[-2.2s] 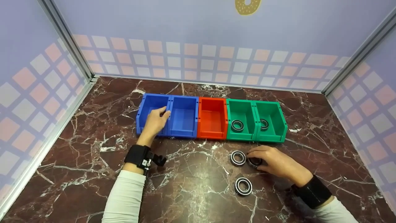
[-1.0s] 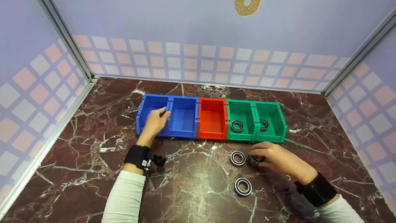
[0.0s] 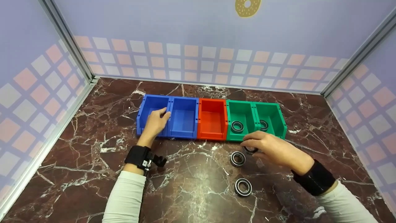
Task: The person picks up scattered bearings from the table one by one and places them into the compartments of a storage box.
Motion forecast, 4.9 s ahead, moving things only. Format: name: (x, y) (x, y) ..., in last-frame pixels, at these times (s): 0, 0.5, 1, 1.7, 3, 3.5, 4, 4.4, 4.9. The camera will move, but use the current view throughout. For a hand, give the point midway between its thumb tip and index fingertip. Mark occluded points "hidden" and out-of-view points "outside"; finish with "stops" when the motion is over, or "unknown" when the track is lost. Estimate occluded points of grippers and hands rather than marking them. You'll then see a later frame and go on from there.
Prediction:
black and silver ball bearing: (251, 148) (246, 146) (241, 144) (235, 142) (223, 132) (220, 126) (218, 121) (217, 117) (215, 114)
right hand: (245, 148) (241, 147) (235, 145) (228, 143) (218, 133) (215, 127) (213, 122) (212, 118) (211, 115)

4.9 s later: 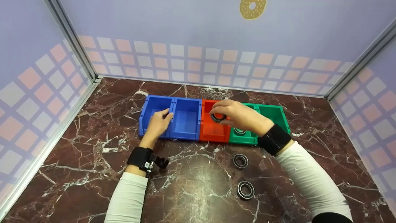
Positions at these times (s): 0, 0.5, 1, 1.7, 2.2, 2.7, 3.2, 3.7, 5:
black and silver ball bearing: (218, 116) (217, 114) (217, 114) (215, 116) (214, 118) (214, 120) (213, 121) (212, 123) (211, 128)
right hand: (214, 117) (212, 114) (212, 115) (210, 117) (209, 119) (208, 121) (208, 122) (208, 123) (210, 126)

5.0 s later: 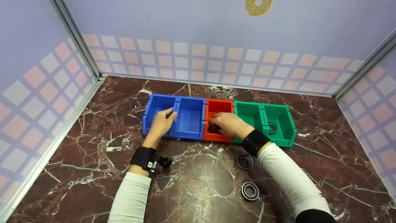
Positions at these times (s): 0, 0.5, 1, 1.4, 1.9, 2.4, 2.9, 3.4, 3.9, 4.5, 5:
left hand: (172, 107) (172, 107) (172, 107) (172, 107) (172, 107) (172, 107) (172, 107) (172, 107) (173, 105) (200, 112) (241, 162)
right hand: (214, 125) (214, 126) (214, 126) (216, 124) (230, 122) (253, 116) (261, 117) stops

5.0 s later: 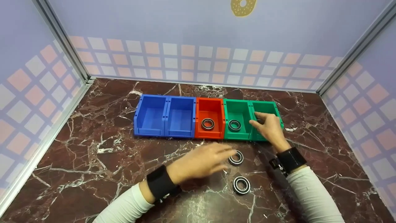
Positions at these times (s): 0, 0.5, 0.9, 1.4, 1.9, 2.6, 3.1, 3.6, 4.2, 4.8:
black and silver ball bearing: (241, 185) (241, 185) (241, 185) (243, 186) (243, 186) (241, 185) (237, 182) (231, 177) (224, 169) (218, 160)
left hand: (231, 157) (241, 181) (244, 188) (243, 189) (243, 189) (240, 188) (235, 186) (230, 178) (224, 171) (219, 162)

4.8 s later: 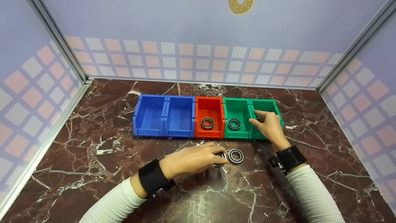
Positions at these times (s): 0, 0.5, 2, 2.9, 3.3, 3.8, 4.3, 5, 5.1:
black and silver ball bearing: (218, 159) (214, 150) (197, 119) (184, 110) (182, 109) (181, 110) (180, 111) (182, 114) (183, 114)
left hand: (219, 161) (213, 153) (201, 122) (188, 109) (185, 108) (184, 108) (183, 109) (185, 112) (185, 113)

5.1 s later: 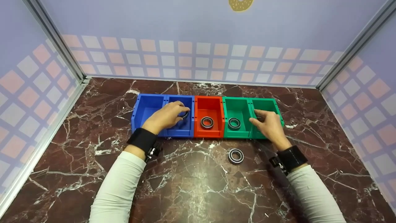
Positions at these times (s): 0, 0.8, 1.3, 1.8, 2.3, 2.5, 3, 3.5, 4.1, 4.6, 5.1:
left hand: (185, 112) (184, 117) (183, 118) (183, 118) (182, 118) (182, 118) (183, 117) (191, 112) (229, 138) (239, 152) (241, 159)

